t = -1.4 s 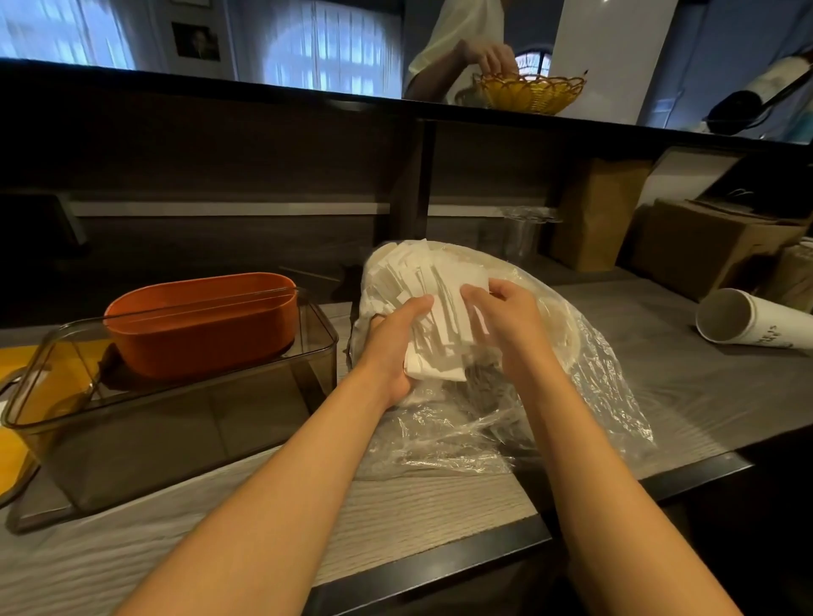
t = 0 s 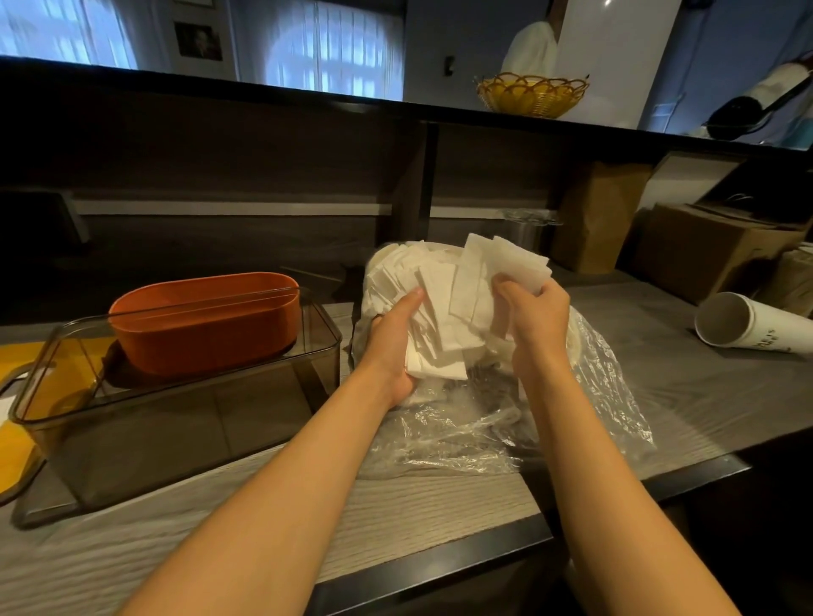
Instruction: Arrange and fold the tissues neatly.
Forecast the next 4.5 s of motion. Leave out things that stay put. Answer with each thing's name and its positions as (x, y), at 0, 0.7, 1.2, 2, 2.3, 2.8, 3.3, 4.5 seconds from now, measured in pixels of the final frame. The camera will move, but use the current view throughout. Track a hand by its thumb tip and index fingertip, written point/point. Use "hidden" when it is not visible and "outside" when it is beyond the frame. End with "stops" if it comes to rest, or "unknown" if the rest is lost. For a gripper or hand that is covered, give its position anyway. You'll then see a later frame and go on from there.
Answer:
stack of white tissues: (434, 314) (433, 316) (437, 314) (435, 315) (433, 316) (428, 313) (438, 313) (420, 303)
left hand: (423, 291)/(430, 293) (427, 295)/(431, 297) (428, 293)/(431, 293) (428, 289)/(432, 295) (434, 284)/(430, 296) (417, 292)/(427, 297) (419, 289)/(428, 299) (402, 284)/(426, 294)
right hand: (499, 276)/(510, 269) (446, 293)/(456, 284) (496, 285)/(490, 267) (469, 290)/(467, 281) (480, 304)/(474, 290) (512, 286)/(512, 286) (489, 287)/(483, 289) (503, 255)/(491, 241)

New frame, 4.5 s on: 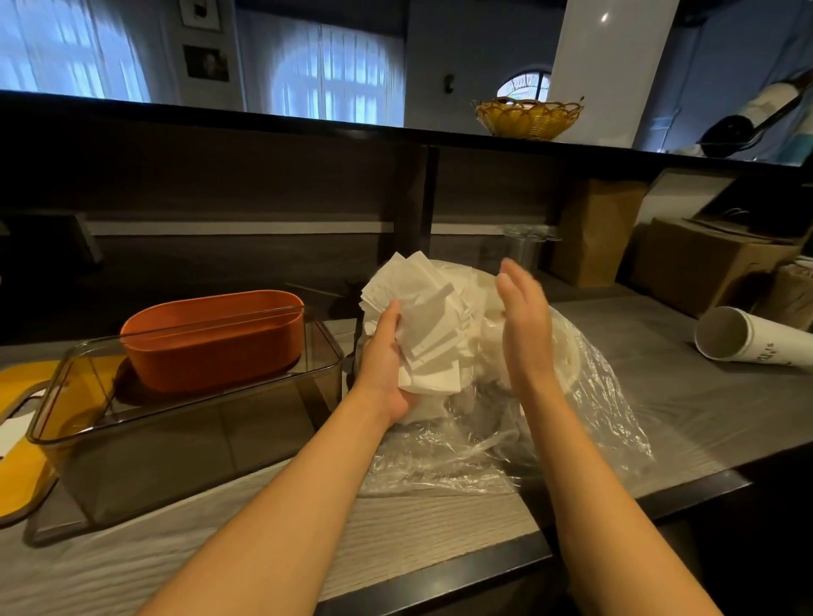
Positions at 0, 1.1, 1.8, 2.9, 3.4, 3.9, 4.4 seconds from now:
stack of white tissues: (422, 320) (436, 325) (433, 334) stops
left hand: (404, 302)/(428, 311) (409, 293)/(436, 307) (443, 325)/(440, 318) (435, 318)/(449, 316) (456, 324)/(456, 318) (448, 348)/(442, 339) (450, 340)/(446, 331)
right hand: (502, 275)/(490, 260) (437, 265)/(427, 261) (446, 289)/(445, 273) (451, 269)/(450, 278) (444, 277)/(447, 285) (443, 273)/(436, 270) (428, 297)/(447, 261)

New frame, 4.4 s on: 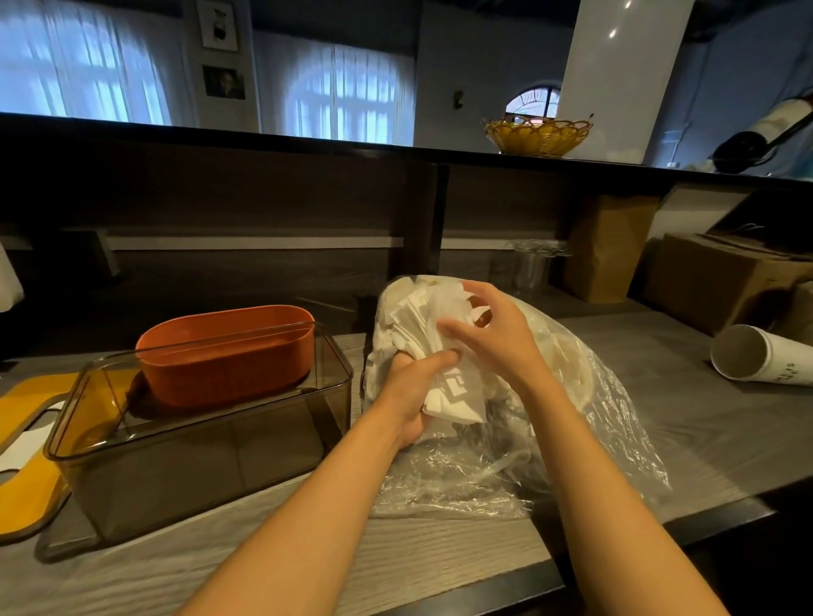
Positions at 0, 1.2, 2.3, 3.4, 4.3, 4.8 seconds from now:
left hand: (460, 358)/(455, 347) (436, 323)/(451, 331) (448, 344)/(452, 336) (452, 351)/(448, 349) (446, 349)/(452, 341) (447, 348)/(449, 335)
right hand: (438, 314)/(457, 278) (512, 277)/(507, 281) (468, 306)/(466, 307) (459, 313)/(461, 304) (517, 284)/(525, 275) (457, 312)/(465, 294)

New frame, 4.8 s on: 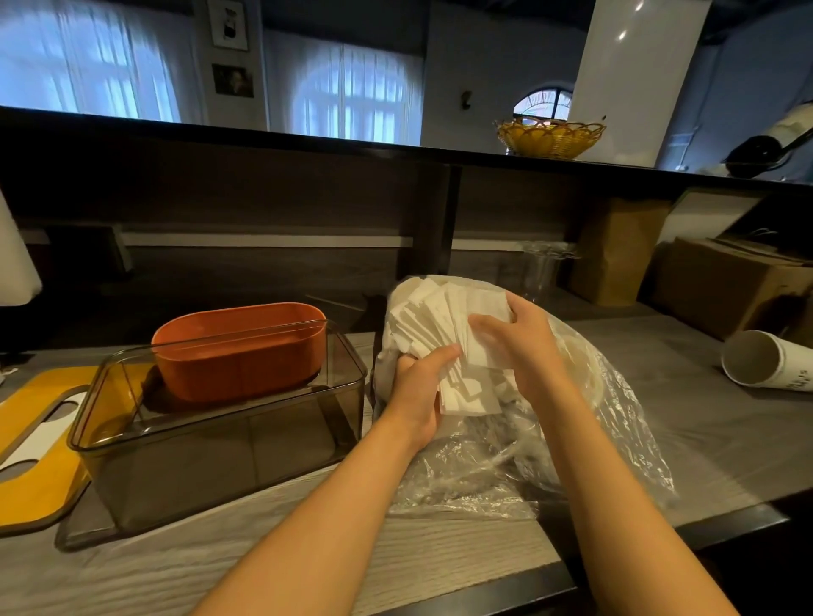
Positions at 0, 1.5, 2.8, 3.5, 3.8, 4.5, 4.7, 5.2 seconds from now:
left hand: (459, 348)/(461, 335) (420, 317)/(454, 320) (467, 350)/(464, 341) (443, 331)/(449, 331) stops
right hand: (469, 313)/(476, 294) (454, 328)/(459, 311) (486, 295)/(484, 289) (465, 315)/(482, 320) (464, 317)/(475, 315) (517, 300)/(519, 293) (484, 313)/(479, 301) (469, 325)/(478, 316)

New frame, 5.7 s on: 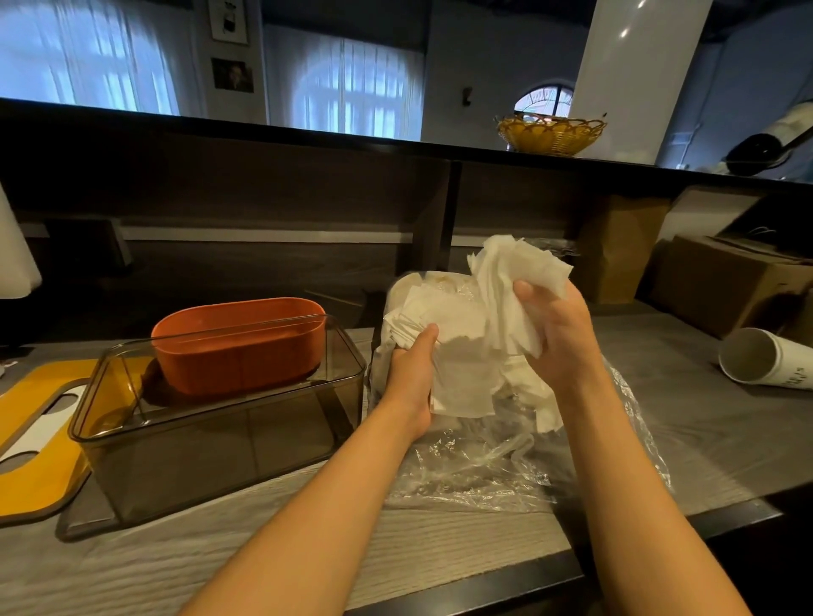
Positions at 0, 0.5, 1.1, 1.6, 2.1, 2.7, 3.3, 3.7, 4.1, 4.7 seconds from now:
left hand: (436, 325)/(441, 325) (440, 328)/(441, 328) (450, 336)/(447, 332) (443, 332)/(441, 328) (439, 330)/(437, 325) (440, 329)/(439, 326) (443, 327)/(437, 325) (438, 321)/(441, 323) (450, 329)/(445, 327) (423, 321)/(436, 326)
right hand: (510, 282)/(509, 262) (485, 321)/(481, 296) (519, 297)/(517, 275) (459, 319)/(479, 313) (490, 321)/(497, 325) (522, 273)/(519, 273) (485, 316)/(489, 312) (457, 315)/(447, 286) (455, 330)/(458, 305) (473, 336)/(464, 322)

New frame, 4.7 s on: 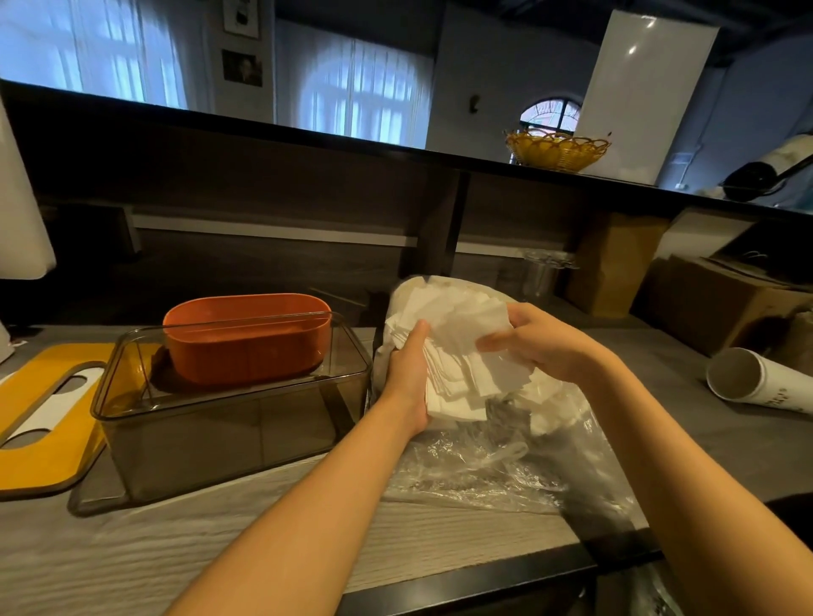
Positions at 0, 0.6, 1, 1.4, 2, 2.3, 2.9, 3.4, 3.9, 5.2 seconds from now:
stack of white tissues: (457, 353) (447, 349) (457, 344) (457, 350) (449, 337) (445, 344) (450, 342) (445, 351) (452, 352) (453, 349)
left hand: (426, 323)/(438, 329) (431, 326)/(433, 328) (407, 313)/(447, 324) (418, 322)/(439, 329) (391, 311)/(431, 320) (389, 309)/(424, 320) (446, 349)/(456, 344) (443, 352)/(449, 342) (442, 332)/(450, 332) (430, 316)/(453, 322)
right hand: (474, 341)/(466, 327) (513, 345)/(507, 334) (467, 339)/(458, 319) (466, 348)/(460, 311) (454, 316)/(444, 300) (440, 333)/(434, 304) (467, 306)/(463, 294) (503, 289)/(507, 279) (469, 319)/(474, 331) (460, 309)/(464, 287)

